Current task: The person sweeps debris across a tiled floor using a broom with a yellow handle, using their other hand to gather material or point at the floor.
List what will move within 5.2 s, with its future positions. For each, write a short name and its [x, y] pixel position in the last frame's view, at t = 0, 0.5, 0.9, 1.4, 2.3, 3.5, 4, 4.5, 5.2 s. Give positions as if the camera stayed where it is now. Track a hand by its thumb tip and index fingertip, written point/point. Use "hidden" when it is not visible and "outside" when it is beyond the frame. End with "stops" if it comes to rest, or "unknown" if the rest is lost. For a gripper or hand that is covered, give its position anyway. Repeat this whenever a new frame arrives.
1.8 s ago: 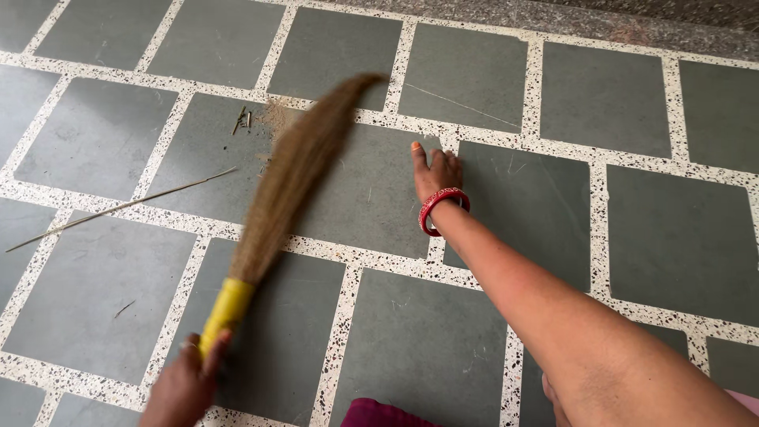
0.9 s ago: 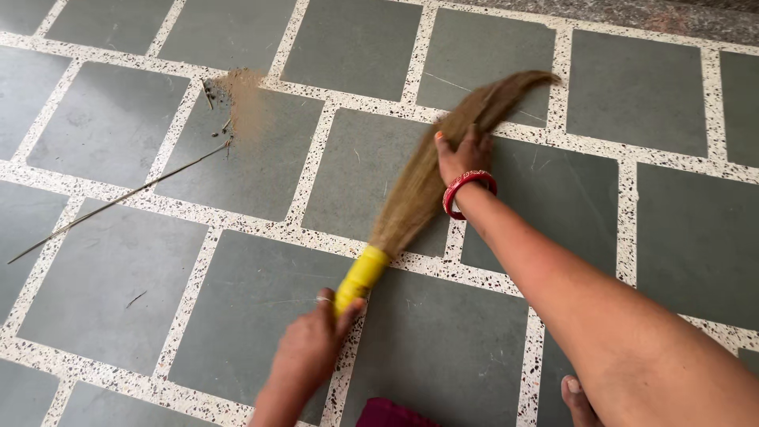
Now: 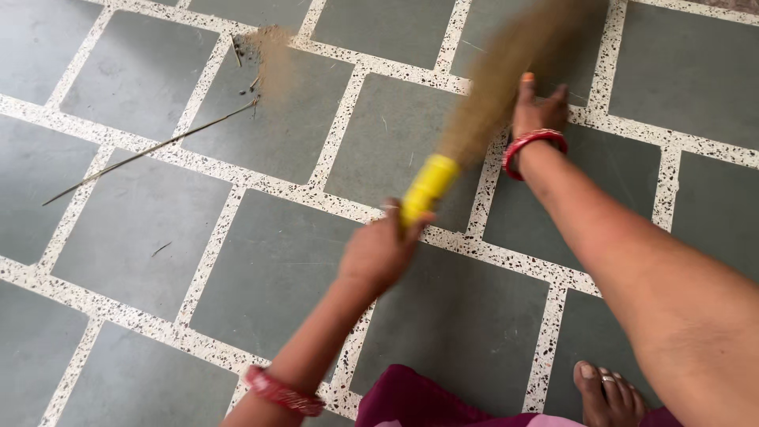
grass broom with yellow handle: [441, 164] [392, 109] [305, 105] [393, 230] [670, 216] outside outside outside outside
left hand: [429, 216]/[391, 208] [384, 146]/[358, 152] [307, 135]/[291, 157] [369, 286]/[339, 263] [645, 241]/[592, 236] outside outside outside outside
right hand: [531, 72]/[565, 84] [518, 77]/[539, 89] [501, 75]/[521, 90] [514, 82]/[548, 95] outside outside outside outside outside

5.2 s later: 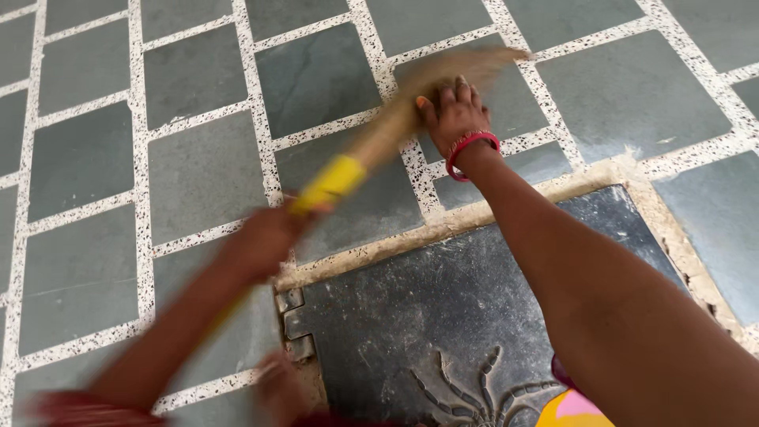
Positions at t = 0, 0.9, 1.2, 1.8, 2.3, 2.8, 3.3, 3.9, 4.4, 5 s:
grass broom with yellow handle: [346, 168] [435, 181] [361, 127] [445, 123] [472, 84] [452, 103] [593, 115] [629, 194] [697, 184] [596, 183]
left hand: [321, 211]/[304, 214] [414, 213]/[399, 229] [337, 161]/[340, 187] [433, 149]/[418, 170] [451, 100]/[442, 130] [480, 149]/[485, 156] [478, 113]/[469, 88] [479, 166]/[475, 139] [511, 177]/[516, 156] [554, 174]/[570, 151]
right hand: [421, 104]/[444, 91] [467, 137]/[486, 115] [437, 103]/[452, 82] [490, 131]/[517, 135] [480, 76]/[507, 95] [453, 116]/[470, 119] [602, 136]/[626, 138] [632, 221]/[669, 210] [693, 202]/[714, 226] [593, 197]/[605, 205]

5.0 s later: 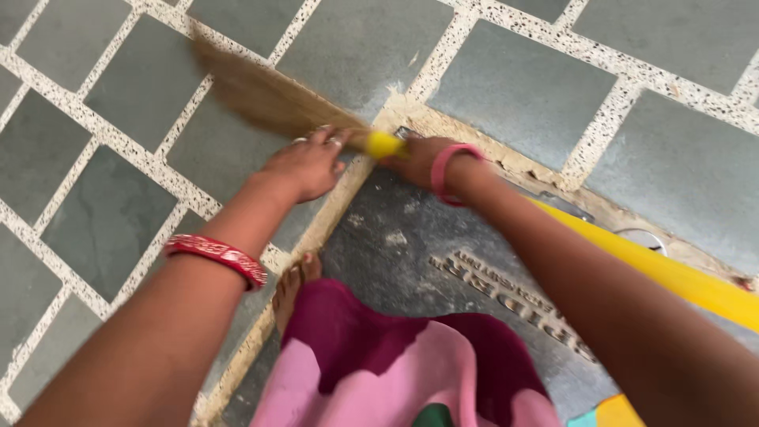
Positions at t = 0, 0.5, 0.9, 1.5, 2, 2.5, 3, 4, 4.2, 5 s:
grass broom with yellow handle: [379, 144] [540, 49] [359, 143] [445, 70] [620, 59] [548, 32] [381, 35] [406, 56] [399, 43] outside
left hand: [340, 164]/[344, 131] [308, 146]/[312, 115] [288, 100]/[286, 75] [370, 96]/[365, 62] [420, 67]/[419, 55] [383, 0]/outside [343, 28]/[337, 11] [374, 30]/[372, 20] [377, 38]/[384, 26] outside
right hand: [380, 161]/[406, 150] [536, 71]/[574, 75] [371, 150]/[401, 140] [443, 89]/[483, 90] [606, 81]/[644, 107] [538, 64]/[571, 92] [382, 53]/[421, 47] [414, 72]/[435, 58] [405, 59]/[426, 59] outside/[658, 26]

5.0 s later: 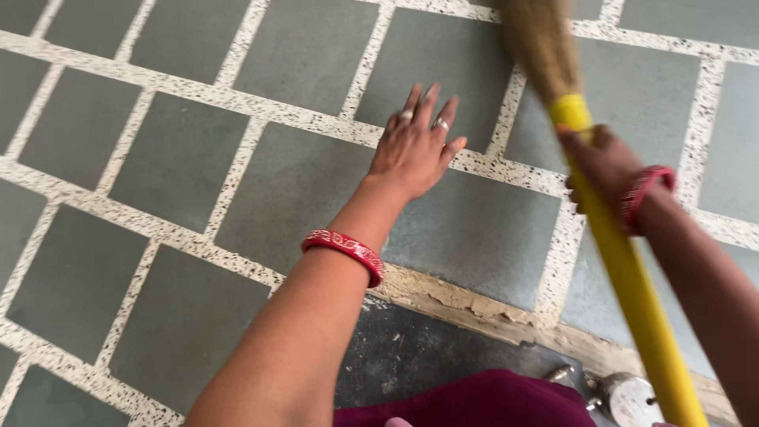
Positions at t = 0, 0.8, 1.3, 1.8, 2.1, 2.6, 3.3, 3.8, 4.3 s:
grass broom with yellow handle: [568, 110] [454, 188] [712, 181] [634, 293] outside [705, 259] outside [478, 210] [573, 145]
left hand: [459, 139]/[450, 97] [422, 147]/[401, 113] [514, 150]/[504, 97] [539, 189]/[538, 129] [593, 215]/[582, 163] [575, 176]/[573, 110] [545, 205]/[559, 156] [460, 149]/[469, 106] [468, 137]/[483, 90]
right hand: [562, 131]/[577, 151] [458, 206]/[482, 200] [698, 198]/[707, 224] [637, 316]/[662, 304] [714, 320]/[736, 317] [689, 299]/[697, 297] outside [488, 229]/[513, 223] [577, 166]/[595, 181]

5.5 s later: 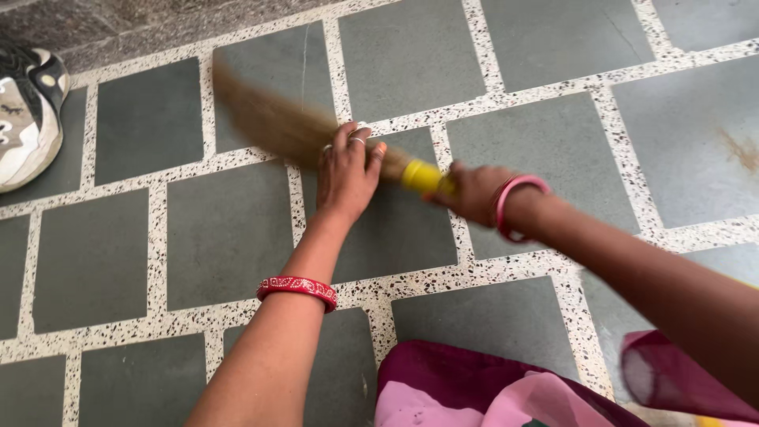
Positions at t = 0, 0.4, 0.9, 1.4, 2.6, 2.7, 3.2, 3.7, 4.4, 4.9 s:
grass broom with yellow handle: [416, 174] [620, 117] [712, 230] outside outside outside [680, 337] [683, 274] outside outside
left hand: [381, 147]/[366, 129] [432, 138]/[413, 113] [551, 177]/[548, 123] [586, 223]/[576, 179] [585, 245]/[584, 202] [592, 232]/[591, 187] [605, 250]/[623, 193] [527, 204]/[527, 165] [685, 177]/[700, 131] [754, 199]/[752, 151]
right hand: [427, 197]/[458, 181] [618, 141]/[636, 162] [730, 269]/[730, 294] outside outside outside [712, 388]/[737, 387] [706, 310]/[738, 308] outside outside

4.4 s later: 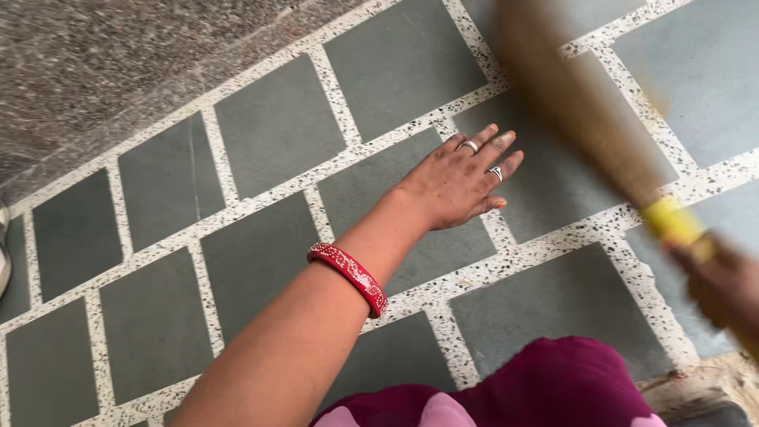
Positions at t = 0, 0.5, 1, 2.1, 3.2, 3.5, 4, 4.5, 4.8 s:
grass broom with yellow handle: [665, 218] [758, 291] [713, 219] [658, 158] [525, 86] [662, 78] [643, 235] outside [710, 150]
left hand: [500, 203]/[509, 155] [574, 204]/[572, 156] [563, 189]/[570, 130] [582, 152]/[582, 110] [499, 86]/[464, 61] [496, 99]/[466, 77] [497, 46]/[456, 31] [568, 50]/[526, 29] [587, 34]/[544, 3]
right hand: [672, 246]/[682, 261] [712, 315]/[744, 310] [704, 255]/[743, 245] [663, 177]/[686, 191] [529, 102]/[555, 108] [658, 92]/[669, 117] [662, 262]/[679, 257] outside [706, 183]/[725, 193]

